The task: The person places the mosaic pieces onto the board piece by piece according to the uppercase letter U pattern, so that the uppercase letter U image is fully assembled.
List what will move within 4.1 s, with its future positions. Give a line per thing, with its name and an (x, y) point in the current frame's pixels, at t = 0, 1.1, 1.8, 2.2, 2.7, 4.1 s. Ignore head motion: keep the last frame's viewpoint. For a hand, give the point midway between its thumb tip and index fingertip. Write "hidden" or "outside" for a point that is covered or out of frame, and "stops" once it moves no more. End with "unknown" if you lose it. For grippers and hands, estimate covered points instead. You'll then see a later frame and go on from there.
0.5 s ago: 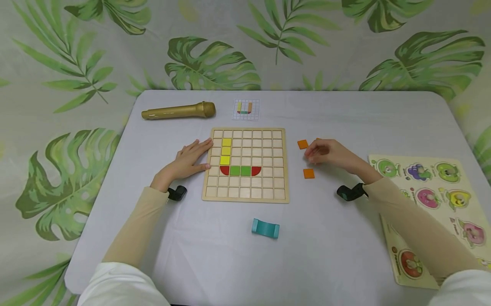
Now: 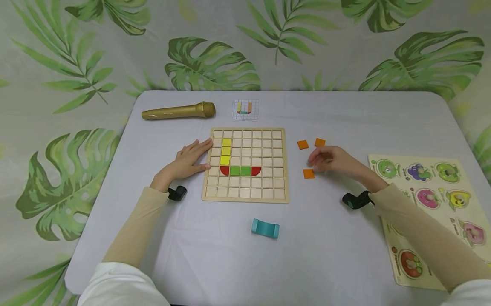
orange square tile: (308, 173) (309, 174) (276, 160) (260, 159) (256, 161) (256, 162)
right hand: (313, 165) (311, 172) (277, 157) (262, 156) (258, 158) (305, 137)

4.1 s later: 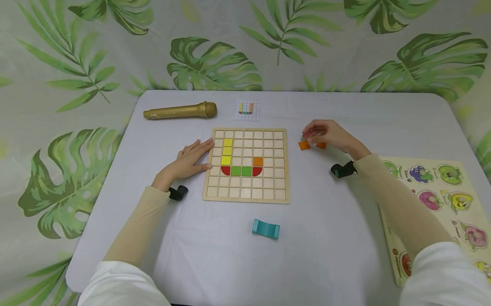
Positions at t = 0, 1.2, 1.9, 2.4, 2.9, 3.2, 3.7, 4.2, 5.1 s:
orange square tile: (304, 145) (299, 145) (263, 148) (257, 152) stops
right hand: (306, 138) (304, 142) (267, 145) (262, 149) (271, 142) (296, 135) (331, 131) (328, 138) (317, 140)

